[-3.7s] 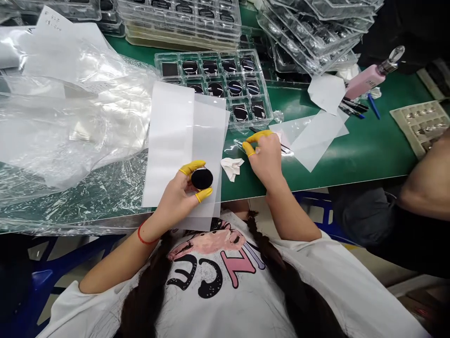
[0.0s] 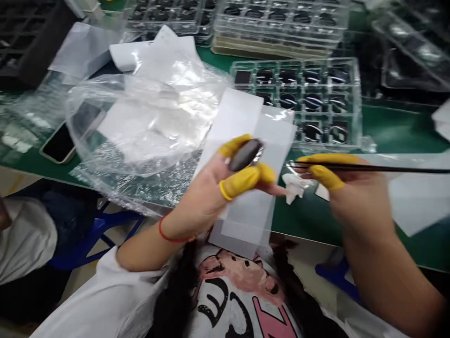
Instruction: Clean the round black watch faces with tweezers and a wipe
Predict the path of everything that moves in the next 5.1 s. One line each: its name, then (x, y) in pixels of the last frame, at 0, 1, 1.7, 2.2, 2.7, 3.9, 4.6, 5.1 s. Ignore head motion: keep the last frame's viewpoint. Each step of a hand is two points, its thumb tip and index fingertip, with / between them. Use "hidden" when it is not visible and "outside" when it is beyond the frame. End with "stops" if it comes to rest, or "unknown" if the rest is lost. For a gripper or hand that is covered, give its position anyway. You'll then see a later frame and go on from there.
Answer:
round black watch face: (245, 155) (257, 193) (257, 193) (256, 192) (261, 203) (261, 214) (260, 215) (254, 209)
black tweezers: hidden (309, 146) (307, 148) (363, 159) (353, 212) (341, 210) (340, 210) (358, 172)
left hand: (262, 176)/(260, 146) (249, 196)/(260, 187) (249, 197)/(259, 187) (251, 199)/(258, 183) (261, 213)/(265, 190) (258, 223)/(268, 201) (256, 223)/(266, 202) (252, 219)/(259, 195)

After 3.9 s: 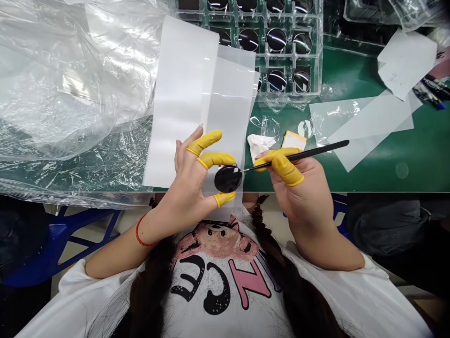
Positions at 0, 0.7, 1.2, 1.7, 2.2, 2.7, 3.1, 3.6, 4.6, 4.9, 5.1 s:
black tweezers: (298, 155) (297, 155) (314, 122) stops
small white and yellow scraper card: (294, 142) (294, 142) (294, 142) (296, 150) (230, 177) (249, 167) (241, 157) (226, 173) (289, 150) (285, 178) (285, 168)
left hand: (227, 188)/(232, 163) (225, 189)/(231, 165) (223, 187)/(226, 161) (218, 186)/(227, 155) (224, 189)/(227, 159) (225, 186)/(227, 156) (224, 184)/(226, 154) (226, 186)/(231, 146) (230, 185)/(230, 136) (232, 187)/(227, 138) (231, 191)/(229, 139)
right hand: (268, 156)/(260, 160) (273, 158)/(263, 160) (306, 129)/(313, 119) (289, 156)/(288, 151) (229, 178)/(230, 180) (244, 169)/(246, 167) (237, 159)/(242, 163) (223, 173)/(230, 177) (286, 155)/(287, 153) (280, 184)/(281, 183) (279, 172)/(275, 166)

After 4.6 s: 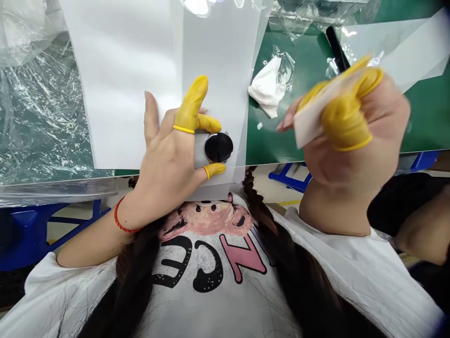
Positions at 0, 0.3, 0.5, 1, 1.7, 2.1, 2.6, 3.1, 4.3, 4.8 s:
small white and yellow scraper card: (327, 101) (294, 147) (298, 134) (208, 165) (223, 169) (242, 149) (236, 169) (240, 161) (249, 136) (259, 140)
left hand: (222, 159)/(222, 80) (224, 162)/(218, 83) (225, 167)/(221, 85) (217, 156)/(215, 98) (218, 158)/(219, 107) (223, 159)/(222, 119) (221, 162)/(221, 121) (218, 160)/(228, 124) (220, 159)/(222, 125) (215, 157)/(218, 122)
right hand: (320, 111)/(315, 108) (286, 154)/(286, 153) (290, 140)/(284, 131) (219, 168)/(206, 169) (231, 168)/(217, 170) (245, 154)/(234, 150) (245, 168)/(234, 168) (235, 164)/(231, 164) (249, 135)/(248, 132) (261, 131)/(257, 131)

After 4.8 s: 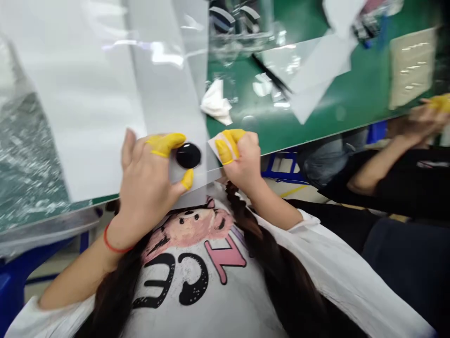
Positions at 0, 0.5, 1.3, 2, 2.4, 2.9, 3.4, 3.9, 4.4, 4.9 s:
round black watch face: (188, 156) (181, 155) (172, 160) (182, 159) (184, 157) (183, 157) (184, 157) (189, 164) (192, 168) (191, 164)
small white and yellow scraper card: (222, 146) (199, 90) (238, 120) stops
crumpled white wipe: (217, 102) (202, 119) (173, 150) (176, 149) (199, 163) (199, 169) (204, 155) (215, 113) stops
left hand: (186, 169)/(180, 139) (192, 173)/(189, 135) (183, 168)/(175, 124) (184, 170)/(177, 129) (187, 169)/(176, 129) (186, 169)/(176, 130) (184, 169)/(177, 131) (191, 176)/(173, 132) (204, 180)/(197, 143) (201, 179)/(195, 146)
right hand: (217, 139)/(219, 139) (202, 107)/(197, 109) (181, 159)/(174, 167) (183, 154)/(176, 152) (201, 170)/(192, 171) (202, 173)/(198, 174) (206, 164)/(196, 168) (184, 182)/(180, 137) (186, 162)/(193, 181) (215, 133)/(202, 172)

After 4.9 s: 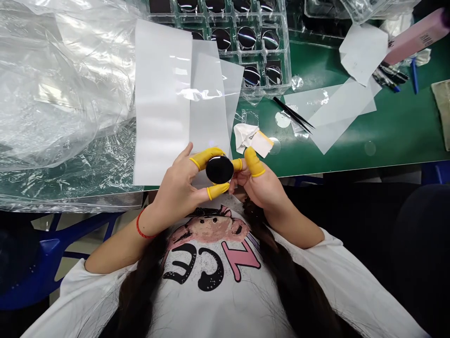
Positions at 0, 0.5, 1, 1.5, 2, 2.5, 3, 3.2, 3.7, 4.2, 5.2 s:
round black watch face: (219, 170) (216, 171) (216, 171) (214, 169) (214, 169) (212, 169) (213, 169) (213, 168) (212, 166) (203, 163) (222, 106)
left hand: (225, 183)/(225, 157) (222, 183)/(220, 164) (221, 182)/(214, 172) (221, 180)/(217, 162) (221, 180)/(198, 182) (219, 179)/(204, 180) (219, 180)/(205, 174) (219, 179)/(200, 179) (221, 178)/(202, 178) (208, 170)/(203, 147) (232, 120)/(219, 93)
right hand: (242, 148)/(227, 178) (217, 180)/(221, 183) (216, 178)/(220, 180) (217, 183)/(218, 180) (214, 183)/(216, 176) (216, 181)/(219, 180) (218, 180)/(220, 181) (219, 179)/(219, 179) (220, 177)/(221, 180) (223, 168)/(222, 179) outside

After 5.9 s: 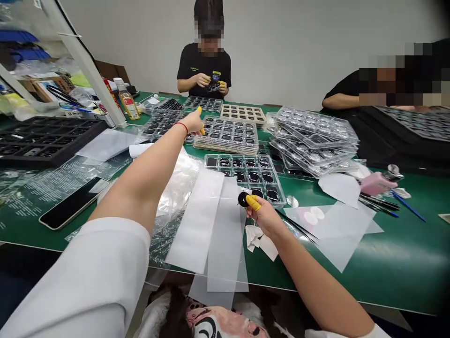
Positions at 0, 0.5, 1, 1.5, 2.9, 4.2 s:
round black watch face: (244, 199) (263, 188) (215, 158) (212, 162) (212, 162) hidden
stack of white and translucent film sheets: (210, 230) (210, 230) (210, 230) (213, 227) (177, 225) (210, 206)
left hand: (205, 128)/(201, 111) (230, 242)/(235, 217) (225, 253)/(230, 228) (206, 204)/(193, 179) (167, 202)/(149, 186) (210, 185)/(206, 171)
right hand: (246, 196)/(248, 204) (255, 181)/(258, 183) (214, 154)/(215, 152) (256, 199)/(257, 203) (222, 173)/(219, 175) unknown

